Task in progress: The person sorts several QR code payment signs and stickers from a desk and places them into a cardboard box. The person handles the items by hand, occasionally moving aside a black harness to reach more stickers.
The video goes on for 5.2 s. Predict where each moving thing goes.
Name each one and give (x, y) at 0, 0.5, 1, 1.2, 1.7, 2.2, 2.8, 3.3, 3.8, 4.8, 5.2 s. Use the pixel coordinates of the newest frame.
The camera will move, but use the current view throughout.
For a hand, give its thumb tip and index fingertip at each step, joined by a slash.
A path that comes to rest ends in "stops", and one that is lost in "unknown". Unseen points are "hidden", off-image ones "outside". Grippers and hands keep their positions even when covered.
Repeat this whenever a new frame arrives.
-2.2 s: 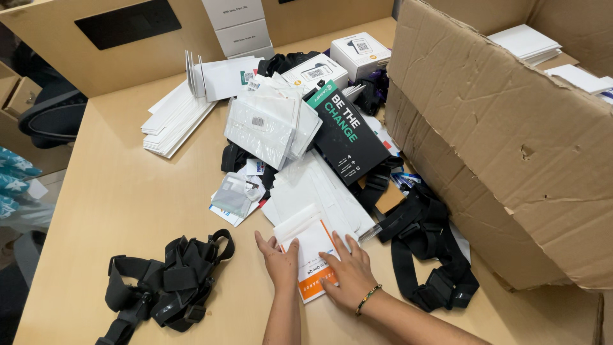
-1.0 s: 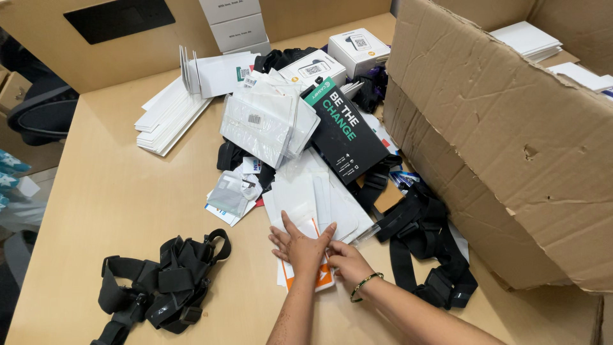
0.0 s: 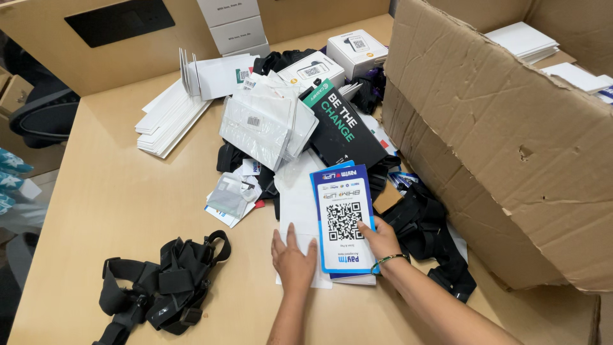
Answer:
stack of blue Paytm QR signs: (344, 221) (355, 222) (351, 222) (347, 225) (353, 223) (343, 237) (360, 233) (356, 234) (351, 233) stops
Paytm QR sticker with yellow strip: (300, 240) (303, 238) (293, 236) (286, 223) (327, 226) (320, 239) (364, 233) (360, 235) (355, 235) (362, 210) (368, 208)
white QR cards with green and red label: (299, 176) (299, 176) (299, 176) (299, 176) (299, 176) (299, 176) (307, 202) (284, 228) (293, 237) (338, 234) (340, 232)
left hand: (316, 239)/(289, 222) (333, 247)/(283, 223) (277, 231)/(270, 233) (270, 224)/(264, 224) (365, 259)/(345, 229) (314, 252)/(293, 222) (315, 226)/(291, 222) (273, 241)/(275, 248) (294, 236)/(287, 258) (310, 249)/(300, 262) (333, 243)/(323, 250)
right hand: (359, 222)/(356, 225) (371, 225)/(367, 227) (367, 224)/(364, 225) (361, 228)/(360, 227) (376, 222)/(358, 219) (339, 247)/(337, 237) (368, 230)/(366, 226) (364, 230)/(362, 229) (360, 230)/(357, 227) (350, 229)/(348, 228) (356, 227)/(353, 225)

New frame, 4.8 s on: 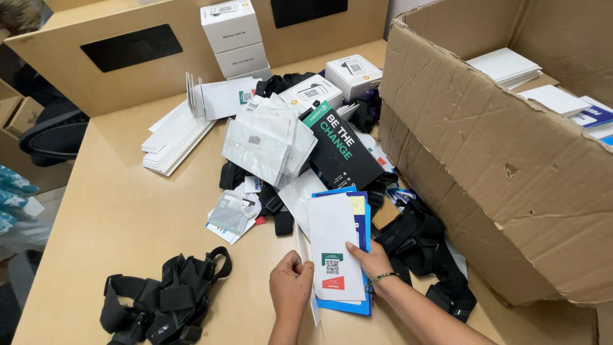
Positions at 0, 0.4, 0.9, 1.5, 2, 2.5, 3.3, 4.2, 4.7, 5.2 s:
stack of blue Paytm QR signs: (345, 252) (347, 252) (345, 249) (343, 230) (328, 211) (353, 146) outside outside stops
white QR cards with green and red label: (333, 247) (335, 246) (344, 250) (341, 237) (322, 214) (374, 145) outside outside stops
plastic-wrapped Paytm QR sign pack: (301, 196) (301, 196) (301, 196) (301, 196) (301, 196) (301, 196) (301, 196) (301, 196) (301, 196) (311, 213)
left hand: (308, 263)/(298, 276) (329, 257)/(319, 264) (336, 249)/(323, 243) (337, 264)/(313, 239) (288, 233)/(280, 221) (287, 183)/(279, 163) outside (543, 56)/(514, 44) (321, 222)/(319, 219) (329, 260)/(300, 238)
right hand: (348, 244)/(345, 242) (353, 241)/(350, 240) (383, 232)/(356, 236) (344, 244)/(341, 237) (390, 200)/(380, 185) (432, 172)/(428, 129) outside outside (364, 161)/(371, 133) (324, 252)/(336, 210)

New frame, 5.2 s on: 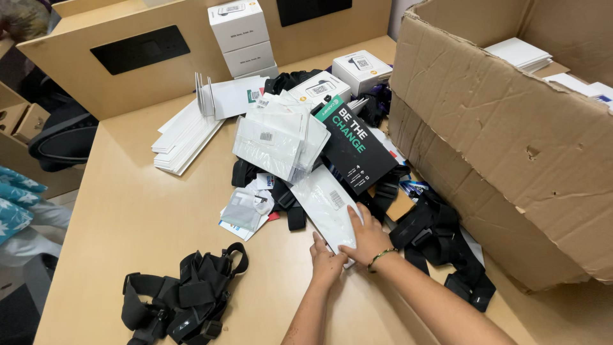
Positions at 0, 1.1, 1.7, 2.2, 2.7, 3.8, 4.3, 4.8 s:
plastic-wrapped Paytm QR sign pack: (328, 207) (338, 240) (341, 220) (484, 48) outside (592, 102) stops
left hand: (343, 255)/(313, 234) (321, 238)/(339, 236) (328, 227)/(331, 214) (485, 93)/(452, 54) outside outside/(610, 63) (425, 204)/(407, 170) (287, 238)/(271, 215)
right hand: (340, 246)/(351, 204) (345, 272)/(343, 234) (392, 272)/(379, 201) (565, 190)/(585, 46) outside (611, 69)/(598, 45) (366, 159)/(362, 132) (348, 277)/(343, 260)

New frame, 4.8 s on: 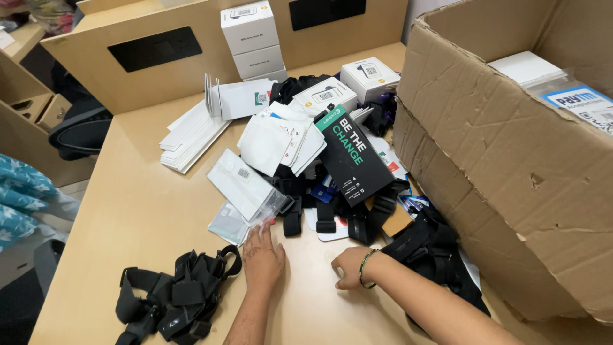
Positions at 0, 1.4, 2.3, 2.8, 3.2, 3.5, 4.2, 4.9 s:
plastic-wrapped Paytm QR sign pack: (245, 186) (236, 176) (281, 208) (324, 189) (518, 74) outside (597, 133) (597, 133)
left hand: (281, 243)/(266, 219) (235, 207)/(239, 185) (207, 189)/(211, 185) (262, 195)/(245, 176) (335, 85)/(305, 49) outside (520, 77)/(509, 56) (401, 226)/(399, 217)
right hand: (340, 287)/(337, 269) (339, 319)/(327, 270) (354, 211)/(337, 215) (395, 227)/(388, 175) outside unknown

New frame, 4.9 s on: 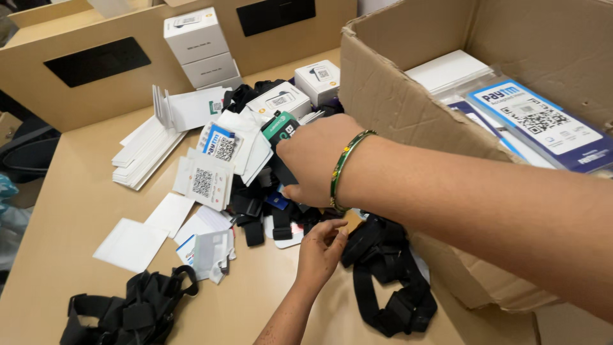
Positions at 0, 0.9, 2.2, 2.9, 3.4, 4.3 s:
white BHIM UPI QR stickers: (204, 182) (204, 182) (204, 182) (204, 218) (210, 231) (235, 307)
small gray plastic pouch: (212, 252) (212, 252) (212, 252) (212, 252) (212, 252) (206, 316)
bunch of white and orange square stickers: (132, 244) (132, 244) (110, 244) (177, 220) (165, 229) (188, 258)
small Paytm UPI sticker: (188, 252) (188, 252) (188, 252) (188, 252) (188, 252) (207, 289)
long white-backed stickers: (247, 149) (249, 147) (207, 183) (200, 182) (204, 185) (168, 259)
left hand: (345, 231)/(345, 222) (251, 170)/(236, 158) (145, 229)/(94, 241) (200, 200)/(162, 185) (229, 192)/(196, 176) (283, 309)/(250, 286)
right hand: (292, 193)/(306, 162) (305, 221)/(294, 187) (309, 225)/(308, 187) (310, 224)/(310, 187) (309, 229)/(311, 192) (314, 283)/(312, 271)

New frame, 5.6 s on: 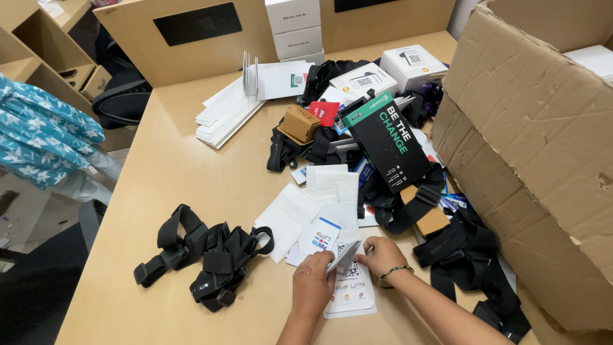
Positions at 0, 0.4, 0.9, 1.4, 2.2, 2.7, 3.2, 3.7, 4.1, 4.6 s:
white BHIM UPI QR stickers: (351, 276) (368, 248) (365, 242) (378, 251) (375, 251) (375, 253) (375, 254) (374, 255) (374, 254) (370, 258)
small gray plastic pouch: (343, 258) (297, 244) (357, 249) (369, 249) (366, 247) (366, 249) (367, 249) (366, 252) (367, 251) hidden
bunch of white and orange square stickers: (285, 218) (285, 218) (285, 218) (285, 218) (278, 212) (271, 208) (271, 206) (274, 202) (291, 209) (360, 242)
small Paytm UPI sticker: (323, 237) (323, 237) (323, 237) (323, 237) (305, 220) (291, 230) (287, 219) (268, 165) (273, 176) (278, 188)
left hand: (331, 267)/(328, 257) (295, 243)/(291, 241) (354, 249)/(335, 232) (330, 251)/(303, 236) (293, 242)/(276, 206) (285, 249)/(273, 220) (271, 232)/(277, 210) (257, 207)/(235, 183) (260, 224)/(241, 212) (337, 252)/(325, 233)
right hand: (355, 260)/(368, 255) (381, 248)/(393, 250) (385, 248)/(379, 234) (380, 247)/(380, 242) (379, 248)/(379, 245) (378, 250)/(379, 247) (378, 252)/(379, 247) (377, 252)/(378, 248) (379, 250)/(377, 246) (374, 244)/(371, 241)

